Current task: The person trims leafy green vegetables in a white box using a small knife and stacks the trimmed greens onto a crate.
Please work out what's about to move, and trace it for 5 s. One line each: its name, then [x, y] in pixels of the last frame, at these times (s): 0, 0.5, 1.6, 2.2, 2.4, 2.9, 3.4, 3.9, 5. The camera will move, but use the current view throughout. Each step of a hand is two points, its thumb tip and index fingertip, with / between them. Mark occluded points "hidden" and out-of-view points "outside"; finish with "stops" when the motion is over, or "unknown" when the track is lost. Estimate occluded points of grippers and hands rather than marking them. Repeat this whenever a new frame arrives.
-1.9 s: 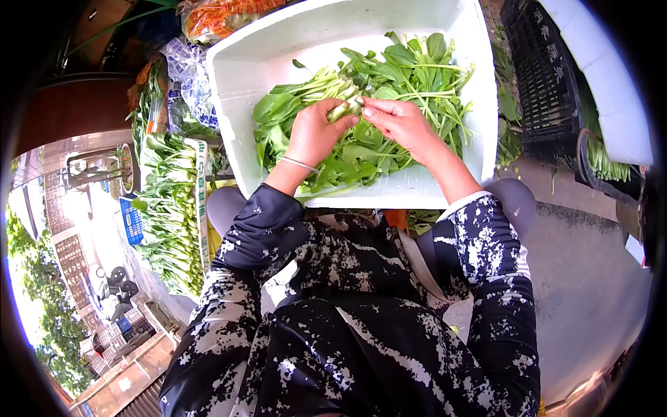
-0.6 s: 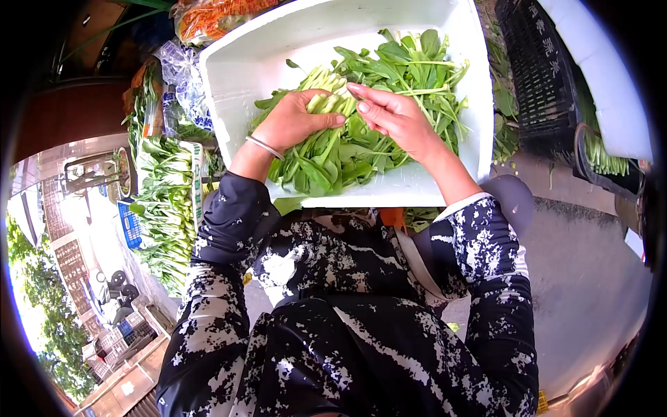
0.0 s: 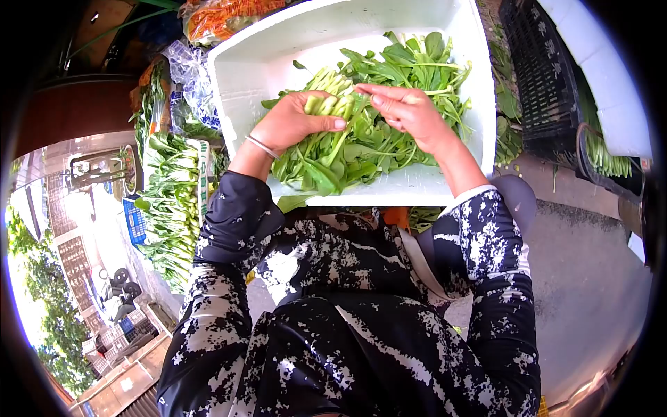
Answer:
small knife with dark blade and orange handle: [365, 95] hidden [459, 69] hidden hidden hidden [364, 96] [416, 124] hidden
bunch of leafy greens with pale stems: [321, 138] [345, 126] [351, 127] [240, 107] [276, 114] [304, 132] [321, 140] [289, 132] [261, 116]
left hand: [346, 126]/[344, 111] [373, 107]/[363, 93] [366, 62]/[372, 67] [303, 95]/[295, 83] [335, 101]/[322, 90] [325, 104]/[320, 98] [353, 123]/[347, 113] [318, 107]/[304, 99] [311, 103]/[310, 95]
right hand: [373, 100]/[359, 88] [378, 88]/[373, 80] [431, 64]/[423, 61] [399, 74]/[396, 73] [399, 79]/[398, 79] [368, 95]/[368, 100] [367, 98]/[358, 94] [392, 74]/[392, 90] [385, 77]/[387, 91]

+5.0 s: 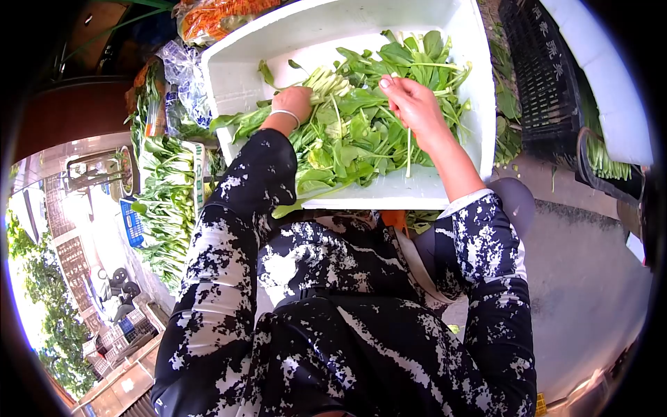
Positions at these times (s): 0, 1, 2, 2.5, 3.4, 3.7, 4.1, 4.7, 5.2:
small knife with dark blade and orange handle: hidden [360, 100] [386, 95] [387, 97] [359, 108] [362, 106] [363, 107] [399, 78] [423, 60]
bunch of leafy greens with pale stems: [256, 118] [314, 143] [261, 111] [295, 121] [320, 156] [324, 156] [321, 156] [266, 158] [317, 147]
left hand: [307, 103]/[306, 96] [339, 133]/[335, 115] [322, 92]/[309, 78] [319, 90]/[306, 72] [340, 127]/[341, 112] [352, 133]/[348, 116] [345, 135]/[339, 118] [292, 129]/[284, 117] [379, 153]/[374, 137]
right hand: [382, 79]/[384, 93] [363, 106]/[349, 99] [379, 95]/[382, 105] [375, 102]/[379, 107] [358, 119]/[363, 137] [359, 112]/[365, 131] [360, 114]/[358, 123] [438, 58]/[459, 52] [416, 62]/[421, 57]

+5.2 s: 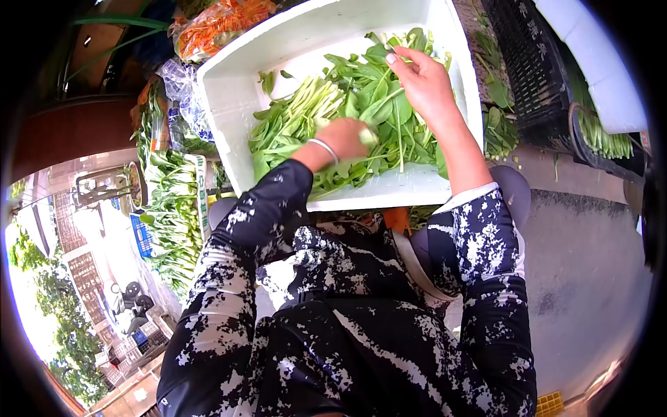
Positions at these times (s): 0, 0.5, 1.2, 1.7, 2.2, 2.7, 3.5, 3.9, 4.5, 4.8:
small knife with dark blade and orange handle: [397, 55] [388, 60] [374, 77] [339, 97] [333, 111] [347, 89] [332, 114] [349, 87] [350, 103] [350, 109]
bunch of leafy greens with pale stems: [307, 151] [255, 119] [285, 130] [280, 147] [305, 149] [293, 151] [284, 149] [287, 150] [294, 148] [297, 148]
left hand: [368, 153]/[363, 137] [312, 96]/[307, 89] [329, 114]/[322, 102] [295, 124]/[288, 113] [317, 119]/[310, 109] [310, 125]/[304, 115] [297, 118]/[292, 111] [302, 123]/[296, 113] [305, 118]/[300, 112] [306, 117]/[303, 108]
right hand: [388, 58]/[397, 53] [380, 65]/[390, 60] [367, 81]/[376, 75] [338, 105]/[337, 95] [329, 123]/[325, 104] [348, 97]/[343, 86] [335, 123]/[328, 108] [343, 97]/[346, 82] [353, 115]/[330, 96] [338, 124]/[329, 102]

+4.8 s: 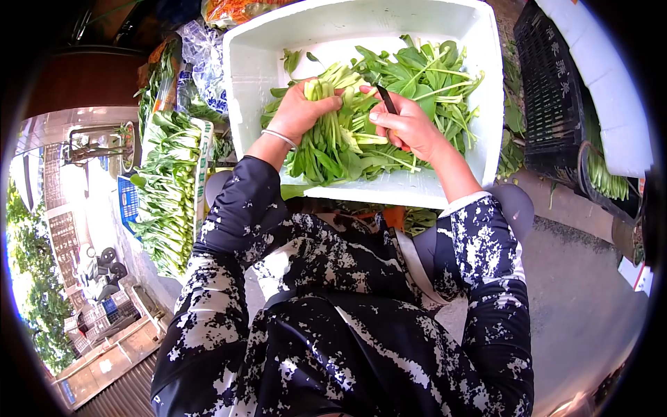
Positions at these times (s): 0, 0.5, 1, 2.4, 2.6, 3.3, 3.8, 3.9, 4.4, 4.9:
small knife with dark blade and orange handle: [388, 102] [378, 102] [378, 97] [383, 100] [393, 94] [421, 77] hidden hidden hidden hidden
bunch of leafy greens with pale stems: [323, 129] [322, 130] [325, 141] [323, 138] [335, 138] [331, 132] [336, 127] [332, 125] [310, 126] [275, 122]
yellowed leaf: [350, 141] [350, 141] [350, 141] [350, 141] [350, 141] [401, 125] [388, 125] [386, 125] [374, 125] [391, 118]
left hand: [340, 101]/[338, 91] [338, 104]/[337, 93] [353, 117]/[352, 105] [342, 103]/[338, 95] [360, 111]/[354, 98] [356, 117]/[359, 99] [356, 105]/[354, 93] [346, 95]/[342, 85] [303, 89]/[302, 77] [216, 103]/[225, 96]
right hand: [375, 113]/[366, 91] [367, 128]/[371, 93] [370, 106]/[361, 101] [370, 105]/[372, 98] [368, 109]/[369, 96] [404, 84]/[403, 79] [380, 100]/[382, 82] [375, 117]/[374, 99] [381, 117]/[382, 115] [421, 117]/[422, 109]

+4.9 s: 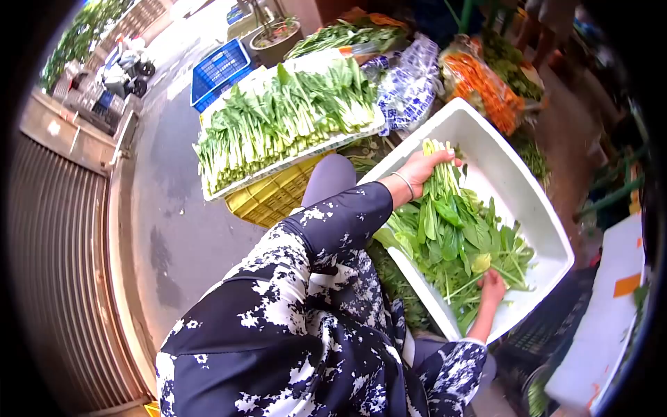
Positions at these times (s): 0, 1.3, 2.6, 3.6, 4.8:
small knife with dark blade and orange handle: hidden hidden [350, 100] hidden [488, 270]
bunch of leafy greens with pale stems: [442, 196] [314, 110] [334, 103] stops
left hand: [452, 154]/[454, 154] [320, 94]/[306, 69] unknown
right hand: [486, 274]/[489, 270] [383, 177]/[377, 176] [346, 106]/[348, 103] [417, 173]/[415, 175] [485, 274]/[487, 267]

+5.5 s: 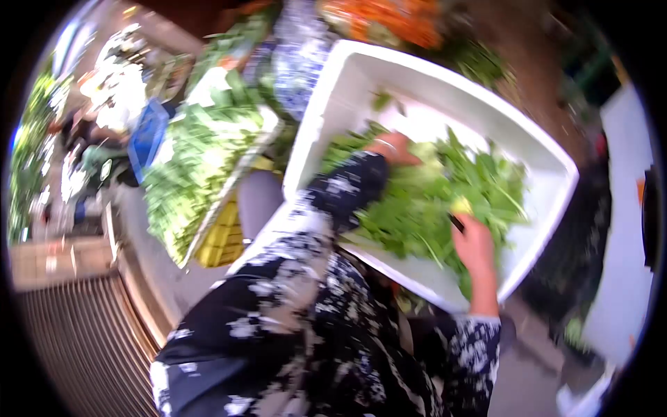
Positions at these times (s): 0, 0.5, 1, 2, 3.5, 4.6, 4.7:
small knife with dark blade and orange handle: [457, 224] [452, 225] [454, 221] [426, 258] [424, 258] [424, 259] [418, 266]
bunch of leafy greens with pale stems: [380, 148] [376, 146] [372, 138] [355, 208] [362, 211] [360, 190] [358, 193]
left hand: [418, 164]/[403, 148] [414, 167]/[402, 148] [403, 160]/[407, 139] [387, 248]/[407, 213] [380, 258]/[401, 243] [383, 239]/[411, 211] [379, 241]/[409, 213]
right hand: [457, 227]/[456, 217] [448, 227]/[450, 219] [456, 228]/[455, 218] [426, 274]/[435, 226] [421, 272]/[432, 234] [415, 277]/[427, 238] [412, 282]/[420, 240]

